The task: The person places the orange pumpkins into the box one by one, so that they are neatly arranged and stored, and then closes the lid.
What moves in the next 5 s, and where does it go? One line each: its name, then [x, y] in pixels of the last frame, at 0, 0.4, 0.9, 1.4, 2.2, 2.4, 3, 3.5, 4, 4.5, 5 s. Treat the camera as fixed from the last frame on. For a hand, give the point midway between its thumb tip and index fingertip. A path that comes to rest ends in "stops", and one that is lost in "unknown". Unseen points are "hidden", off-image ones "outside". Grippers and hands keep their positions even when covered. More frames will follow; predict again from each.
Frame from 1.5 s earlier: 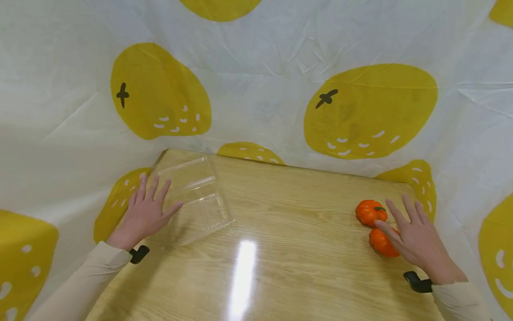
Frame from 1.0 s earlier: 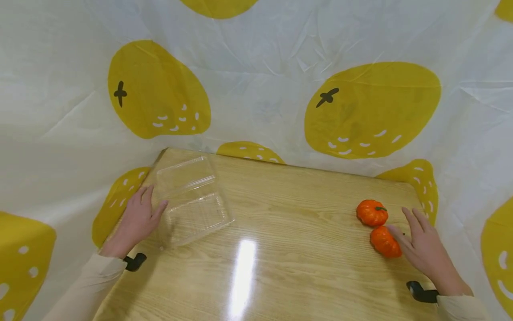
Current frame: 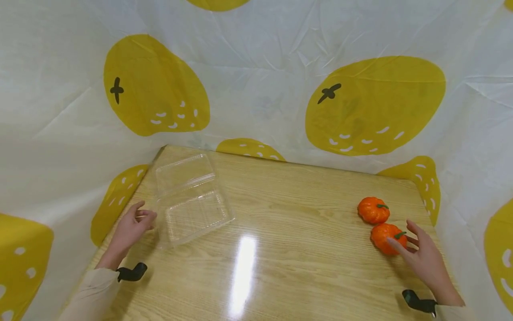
clear plastic clamshell box: [192, 198] [192, 198] [192, 198] [193, 199] [202, 201] [204, 202] [210, 203] [216, 205] [226, 207] [235, 209] [244, 209]
small orange pumpkin: [388, 239] [388, 239] [388, 239] [387, 238] [395, 232] [393, 230] [378, 223] [363, 220] [347, 216] [334, 214] [318, 214]
left hand: [153, 208] [159, 213] [160, 215] [162, 216] [168, 217] [169, 218] [175, 218] [183, 220] [191, 221] [200, 221] [210, 220]
right hand: [406, 231] [405, 235] [403, 239] [402, 239] [409, 234] [407, 232] [391, 225] [376, 223] [359, 220] [345, 218] [329, 217]

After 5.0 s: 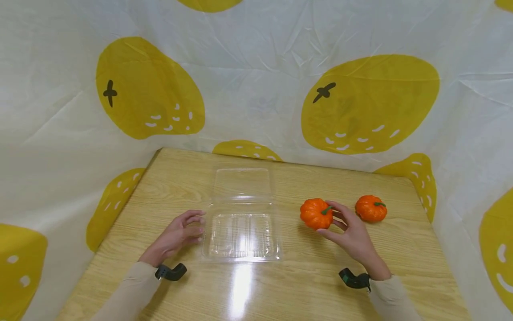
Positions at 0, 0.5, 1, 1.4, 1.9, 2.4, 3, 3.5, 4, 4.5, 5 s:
clear plastic clamshell box: [242, 211] [251, 213] [256, 214] [262, 213] [268, 213] [271, 212] stops
small orange pumpkin: [316, 214] [299, 213] [285, 216] [275, 219] [266, 224] [261, 227] [259, 231] [258, 234] stops
left hand: [208, 223] [216, 224] [223, 223] [229, 223] [236, 222] [239, 220] [242, 219] stops
right hand: [327, 217] [310, 216] [295, 219] [284, 223] [275, 226] [270, 230] [267, 234] [264, 237] [264, 237] [268, 235] [279, 228]

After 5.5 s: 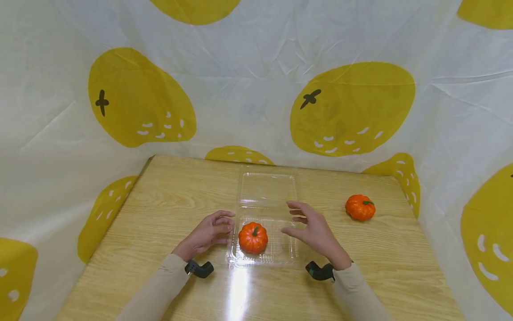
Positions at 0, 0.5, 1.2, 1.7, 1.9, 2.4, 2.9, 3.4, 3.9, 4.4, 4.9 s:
right hand: [289, 218] [307, 209] [325, 207] [340, 204] [345, 203] [360, 202] [371, 202] [377, 205] [379, 207] [378, 210] [374, 211]

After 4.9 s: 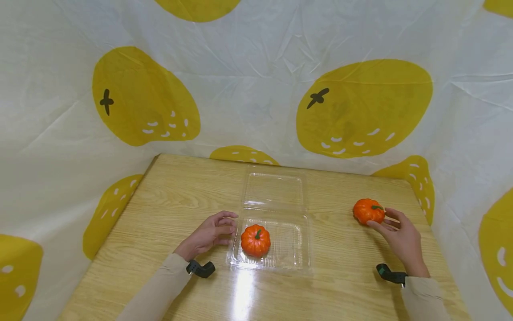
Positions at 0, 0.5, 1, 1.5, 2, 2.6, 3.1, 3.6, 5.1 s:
small orange pumpkin: [369, 212] [368, 211] [368, 212] [368, 211] [368, 212] [368, 215] [367, 217] [364, 218] [345, 219]
right hand: [384, 216] [382, 215] [382, 216] [382, 214] [382, 214] [382, 217] [382, 218] [377, 218] [358, 219]

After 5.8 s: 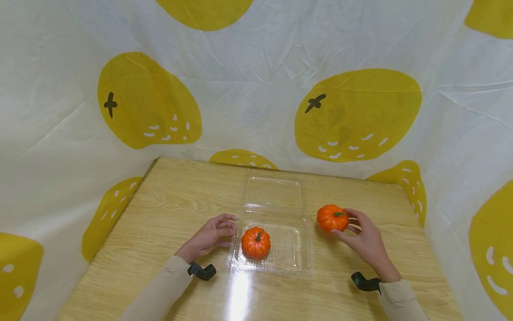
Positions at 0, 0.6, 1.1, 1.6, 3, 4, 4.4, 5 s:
small orange pumpkin: [333, 218] [323, 221] [320, 221] [314, 223] [290, 234] [284, 238] [283, 239] [283, 242]
right hand: [344, 222] [334, 224] [331, 224] [324, 225] [301, 237] [293, 239] [291, 240] [290, 242]

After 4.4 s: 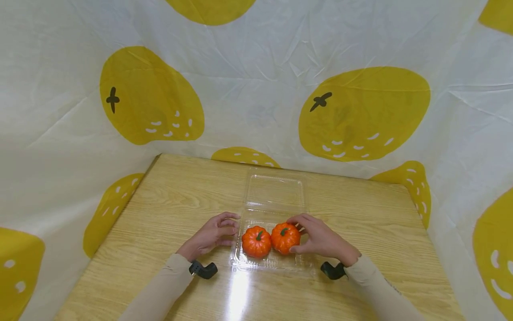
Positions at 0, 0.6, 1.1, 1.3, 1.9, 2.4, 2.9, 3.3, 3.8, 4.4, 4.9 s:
right hand: [294, 239] [292, 241] [296, 240] [297, 240] [304, 229] [313, 211] [320, 201] [322, 197] [321, 195] [317, 194] [315, 192]

